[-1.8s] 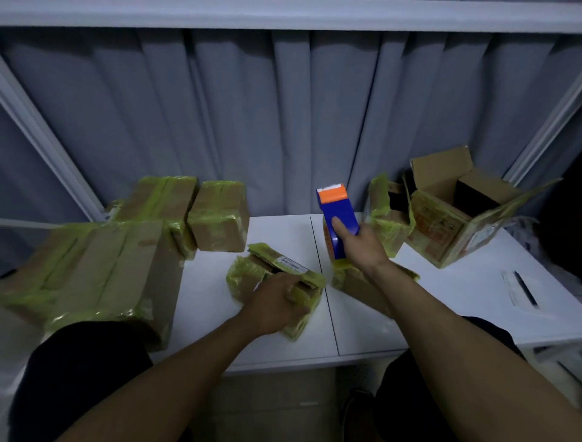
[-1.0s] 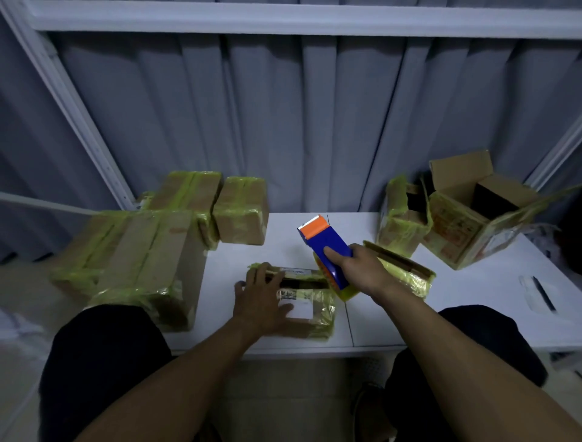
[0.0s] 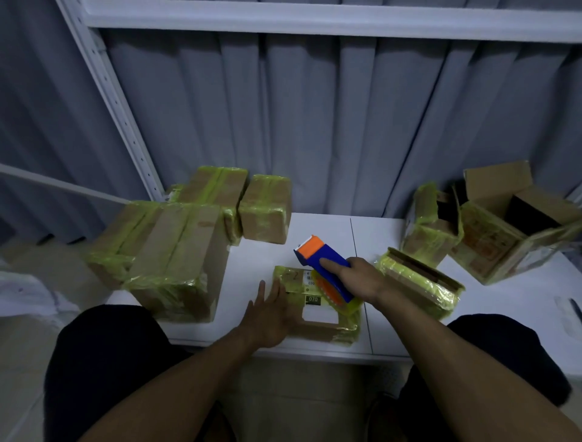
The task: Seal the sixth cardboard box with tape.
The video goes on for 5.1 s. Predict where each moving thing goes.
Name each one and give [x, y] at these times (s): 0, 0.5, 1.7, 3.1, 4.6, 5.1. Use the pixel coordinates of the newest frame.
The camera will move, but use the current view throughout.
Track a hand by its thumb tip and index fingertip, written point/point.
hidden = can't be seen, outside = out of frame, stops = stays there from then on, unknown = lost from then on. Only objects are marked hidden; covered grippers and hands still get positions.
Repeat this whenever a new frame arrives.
blue and orange tape dispenser: [327, 272] [330, 265] [324, 270] [318, 283] [291, 282] [300, 283]
small taped cardboard box with white barcode label: [315, 305] [317, 307] [317, 307] [317, 307] [294, 306] [296, 306]
left hand: [296, 323]/[292, 286] [279, 247]/[287, 253] [281, 249]/[283, 256] [253, 294]/[255, 307] [253, 281]/[261, 301] [261, 283]/[265, 289]
right hand: [320, 260]/[334, 274] [321, 266]/[334, 265] [318, 274]/[332, 269] [303, 286]/[328, 280] [293, 278]/[288, 270] [299, 268]/[291, 266]

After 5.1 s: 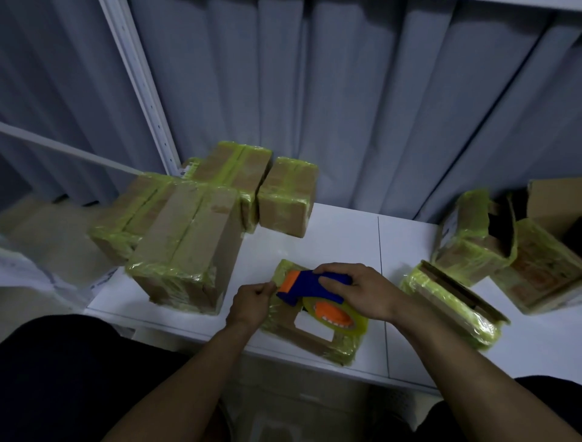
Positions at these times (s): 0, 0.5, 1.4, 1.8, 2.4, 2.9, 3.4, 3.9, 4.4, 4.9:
blue and orange tape dispenser: [320, 295] [336, 304] [351, 308] [357, 314] [331, 305] [333, 308] [368, 326] [365, 331] [374, 338] [378, 354]
small taped cardboard box with white barcode label: [311, 314] [315, 315] [318, 320] [321, 319] [297, 309] [294, 309] [302, 310] [301, 304] [304, 305] [303, 295]
left hand: [275, 283]/[278, 289] [274, 281]/[275, 272] [302, 331]/[292, 288] [304, 336]/[295, 285] [294, 336]/[282, 305] [297, 338]/[289, 293] [300, 339]/[296, 287] [332, 363]/[324, 297] [329, 355]/[322, 296] [322, 347]/[327, 299]
right hand: [322, 278]/[312, 273] [330, 282]/[320, 278] [341, 303]/[336, 284] [343, 313]/[340, 289] [316, 297]/[315, 286] [332, 312]/[320, 287] [357, 323]/[351, 298] [357, 315]/[345, 306] [367, 337]/[359, 308] [372, 355]/[362, 317]

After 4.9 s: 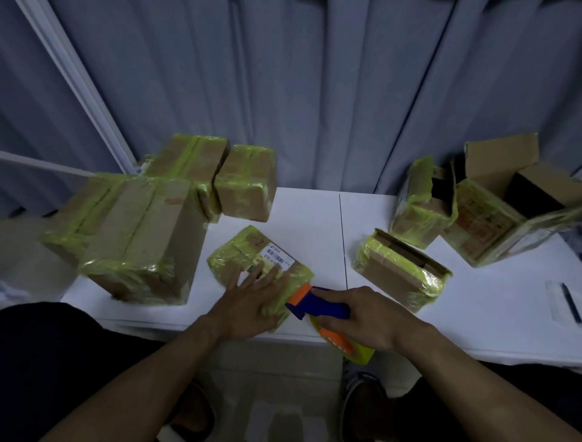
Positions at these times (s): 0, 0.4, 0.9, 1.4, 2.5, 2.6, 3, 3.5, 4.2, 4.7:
blue and orange tape dispenser: [326, 315] [324, 314] [344, 336] [322, 326] [319, 320] [315, 318] [331, 313] [343, 302] [313, 304] [303, 312]
small taped cardboard box with white barcode label: [260, 272] [258, 271] [259, 271] [259, 270] [257, 269] [258, 268] [257, 263] [264, 261] stops
left hand: [281, 318]/[284, 274] [280, 312]/[283, 272] [282, 313]/[285, 273] [288, 310]/[286, 272] [295, 311]/[287, 272] [292, 309]/[287, 273] [283, 303]/[282, 272] [280, 306]/[284, 271] [259, 281]/[269, 285] [255, 293]/[265, 296]
right hand: [319, 316]/[312, 284] [317, 316]/[311, 288] [343, 337]/[331, 309] [313, 326]/[306, 303] [305, 324]/[307, 298] [302, 326]/[304, 300] [319, 315]/[321, 288] [336, 320]/[345, 272] [315, 337]/[312, 286] [310, 346]/[305, 292]

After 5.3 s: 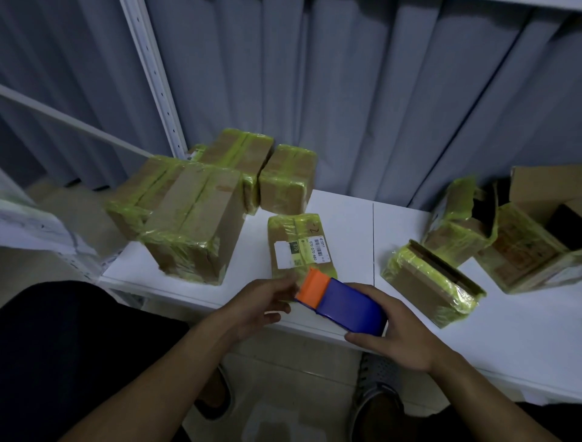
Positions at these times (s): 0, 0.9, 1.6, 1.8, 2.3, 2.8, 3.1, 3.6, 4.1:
blue and orange tape dispenser: [343, 303] [333, 296] [318, 288] [315, 285] [312, 284] [313, 284] [314, 284] [318, 286] [328, 287]
left hand: [297, 275]/[301, 293] [275, 272]/[277, 274] [251, 282]/[251, 285] [252, 282]/[253, 286] [265, 282]/[269, 286] [273, 282]/[284, 284] [282, 289]/[285, 267] [282, 291]/[290, 274] [278, 286]/[283, 270]
right hand: [346, 337]/[344, 286] [335, 324]/[333, 277] [313, 303]/[309, 266] [308, 294]/[304, 265] [303, 291]/[303, 269] [302, 292]/[301, 269] [304, 291]/[303, 271] [307, 293]/[305, 268] [322, 290]/[319, 262]

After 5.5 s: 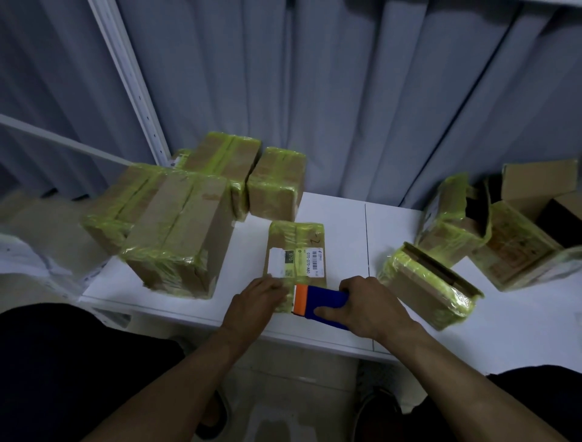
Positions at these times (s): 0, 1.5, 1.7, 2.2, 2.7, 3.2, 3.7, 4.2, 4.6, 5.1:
blue and orange tape dispenser: [327, 304] [333, 321] [343, 320] [339, 318] [325, 322] [337, 324] [317, 316] [302, 311] [316, 297] [345, 272]
small taped cardboard box with white barcode label: [296, 262] [287, 273] [280, 271] [279, 272] [273, 266] [269, 265] [266, 265] [260, 263] [264, 263] [279, 262]
left hand: [278, 318]/[284, 295] [284, 329]/[286, 310] [272, 318]/[277, 306] [282, 328]/[294, 304] [278, 322]/[285, 307] [263, 312]/[275, 305] [268, 319]/[277, 309] [262, 315]/[273, 301] [288, 318]/[273, 297] [256, 310]/[283, 276]
right hand: [314, 311]/[339, 301] [321, 328]/[348, 318] [332, 327]/[363, 319] [323, 324]/[351, 315] [312, 326]/[338, 319] [323, 330]/[351, 322] [298, 318]/[326, 310] [291, 311]/[315, 301] [305, 297]/[334, 304] [340, 281]/[357, 268]

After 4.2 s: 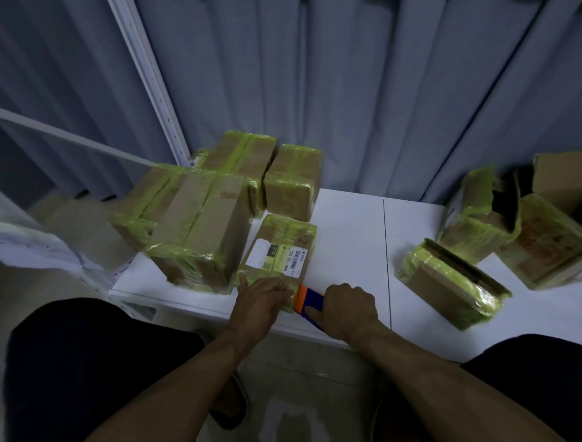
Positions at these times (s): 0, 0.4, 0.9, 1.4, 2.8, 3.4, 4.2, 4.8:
blue and orange tape dispenser: [318, 307] [333, 294] [362, 269] [353, 244] [335, 287] [341, 296] [333, 289] [329, 285]
small taped cardboard box with white barcode label: [276, 260] [280, 259] [295, 258] [302, 250] [319, 248] stops
left hand: [279, 311]/[290, 297] [305, 314]/[290, 293] [273, 306]/[299, 272] [327, 278]/[295, 236] [296, 271]/[296, 260] [300, 274]/[304, 273] [269, 273]/[270, 270] [287, 279]/[286, 273]
right hand: [308, 307]/[332, 297] [322, 293]/[351, 300] [356, 278]/[374, 265] [343, 254]/[361, 236] [335, 297]/[351, 289] [343, 301]/[363, 303] [322, 290]/[346, 286] [317, 285]/[342, 267]

